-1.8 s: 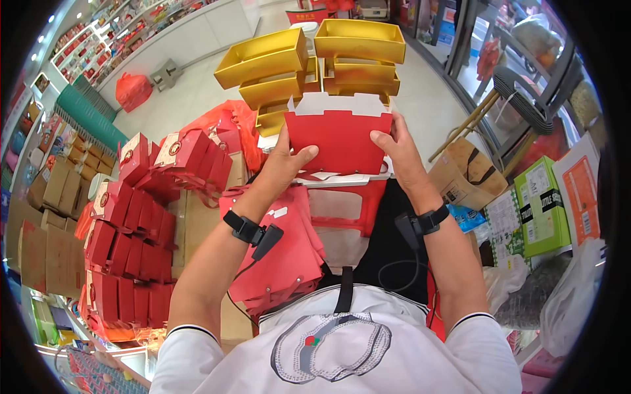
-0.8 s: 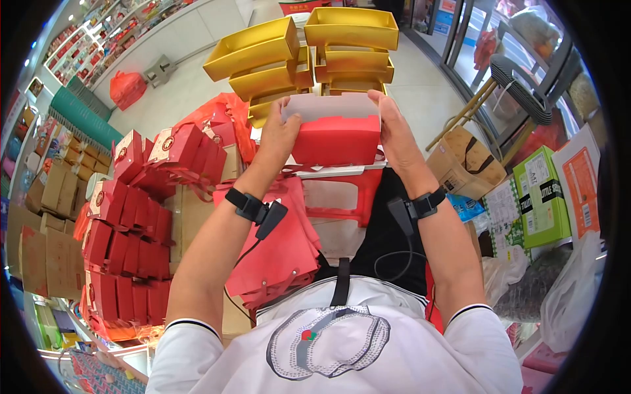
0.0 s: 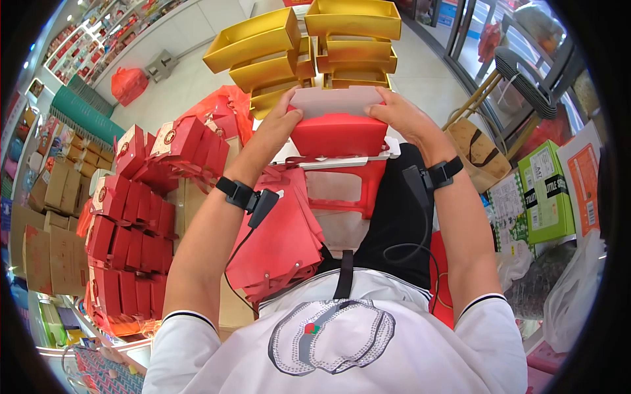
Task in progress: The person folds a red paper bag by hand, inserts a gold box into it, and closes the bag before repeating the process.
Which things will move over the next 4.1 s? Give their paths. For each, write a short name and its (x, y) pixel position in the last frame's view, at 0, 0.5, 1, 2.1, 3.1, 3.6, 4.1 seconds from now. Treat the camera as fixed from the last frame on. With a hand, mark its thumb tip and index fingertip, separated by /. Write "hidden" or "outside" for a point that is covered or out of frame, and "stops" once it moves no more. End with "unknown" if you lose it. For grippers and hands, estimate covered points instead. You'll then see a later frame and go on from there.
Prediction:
red paper gift bag: (338, 126) (337, 128) (338, 128) (343, 123) (419, 116) (449, 130) (411, 145)
gold box tray: (353, 20) (353, 20) (353, 20) (353, 20) (362, 15) (398, 43) (333, 137)
left hand: (302, 105)/(303, 94) (290, 95)/(307, 97) (307, 103)/(313, 102) (317, 139)/(300, 102) (329, 23)/(333, 8) (333, 35)/(343, 27) (284, 149)/(282, 133)
right hand: (366, 107)/(370, 91) (375, 88)/(363, 93) (366, 108)/(362, 103) (401, 84)/(387, 88) (462, 124)/(437, 108) (465, 140)/(445, 134) (442, 139)/(419, 133)

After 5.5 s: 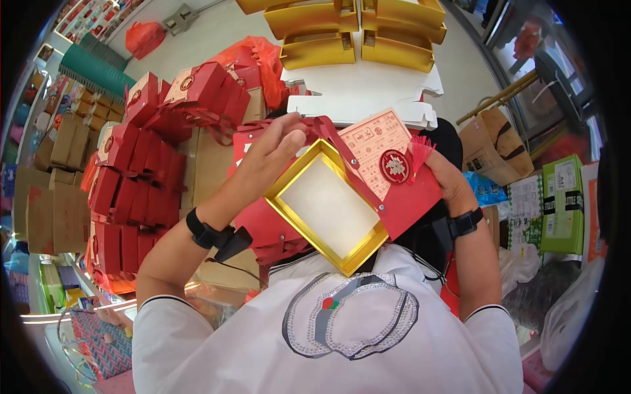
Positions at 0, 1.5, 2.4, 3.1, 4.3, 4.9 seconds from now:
red paper gift bag: (388, 175) (385, 172) (390, 176) (369, 175) (192, 159) (193, 161)
red paper gift bag: (262, 212) (262, 212) (262, 212) (262, 212) (264, 190) (276, 190)
left hand: (303, 135)/(300, 116) (292, 177)/(296, 154) (288, 165)/(301, 151) (277, 135)/(285, 127) (190, 164)/(196, 164) (219, 170)/(222, 171)
right hand: (412, 143)/(391, 144) (408, 136)/(387, 138) (415, 136)/(395, 138) (402, 128)/(382, 129) (321, 136)/(322, 139) (325, 146)/(329, 153)

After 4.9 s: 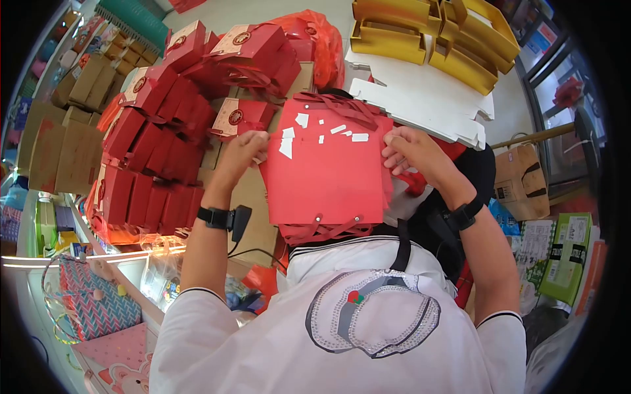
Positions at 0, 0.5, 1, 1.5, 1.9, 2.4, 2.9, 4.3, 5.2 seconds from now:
red paper gift bag: (325, 169) (326, 176) (331, 175) (370, 157) (381, 168) (405, 181) (406, 107) (494, 104) (492, 108)
left hand: (263, 134)/(263, 137) (274, 142)/(265, 130) (268, 136)/(266, 124) (321, 109)/(321, 100) (360, 118)/(360, 102) (390, 166)/(391, 104) (358, 83)/(350, 68) (447, 54)/(436, 56) (458, 56)/(443, 47)
right hand: (387, 138)/(385, 146) (380, 147)/(379, 143) (389, 146)/(388, 148) (415, 113)/(402, 90) (409, 127)/(411, 129) (419, 151)/(403, 141) (459, 134)/(443, 105) (508, 99)/(503, 89) (504, 102)/(503, 89)

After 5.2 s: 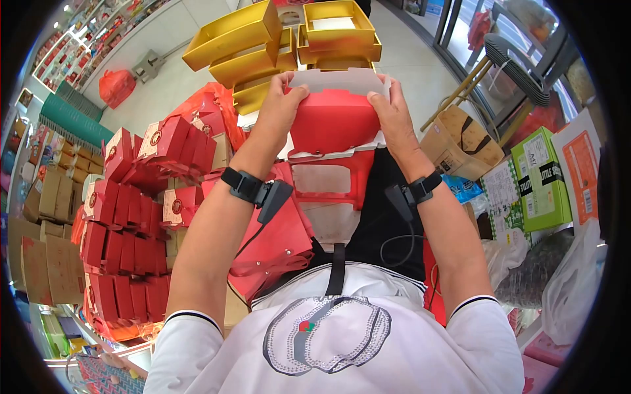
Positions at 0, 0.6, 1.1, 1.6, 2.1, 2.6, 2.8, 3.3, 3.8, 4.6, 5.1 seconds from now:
red paper gift bag: (335, 116) (337, 116) (338, 118) (336, 118) (336, 120) (336, 121) (337, 118) (382, 90) (411, 116) (421, 128) (382, 138)
gold box tray: (337, 27) (337, 27) (337, 27) (337, 27) (337, 27) (337, 27) (337, 27) (337, 27) (337, 27) (344, 90) (296, 132)
left hand: (306, 80)/(299, 76) (308, 91)/(296, 78) (297, 87)/(302, 75) (301, 87)/(297, 75) (300, 88)/(305, 85) (305, 96)/(309, 91) (306, 99)/(297, 83) (357, 121)/(351, 72) (340, 47)/(336, 21) (310, 116)/(315, 83) (271, 185)/(274, 162)
right hand: (373, 93)/(372, 79) (370, 92)/(369, 77) (375, 88)/(362, 80) (367, 92)/(361, 80) (368, 87)/(363, 83) (367, 97)/(361, 92) (372, 88)/(365, 87) (431, 94)/(398, 96) (447, 120)/(424, 105) (443, 124)/(420, 111) (410, 116)/(382, 114)

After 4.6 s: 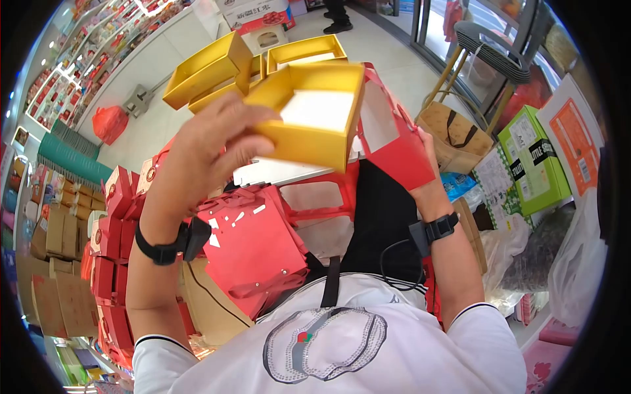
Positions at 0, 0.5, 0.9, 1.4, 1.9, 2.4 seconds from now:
red paper gift bag: (396, 133) (355, 151) (330, 157) (301, 162) (290, 170) (261, 183)
gold box tray: (308, 113) (274, 157) (251, 170) (228, 186) (215, 197) (208, 203)
left hand: (269, 148)/(271, 116) (250, 212)/(248, 192) (227, 222)/(222, 206) (207, 231)/(200, 218) (194, 241)/(188, 229) (189, 246)/(175, 221)
right hand: (418, 125)/(393, 117) (378, 125)/(353, 127) (346, 130)/(327, 136) (308, 134)/(296, 142) (297, 142)/(285, 148) (272, 153)/(263, 157)

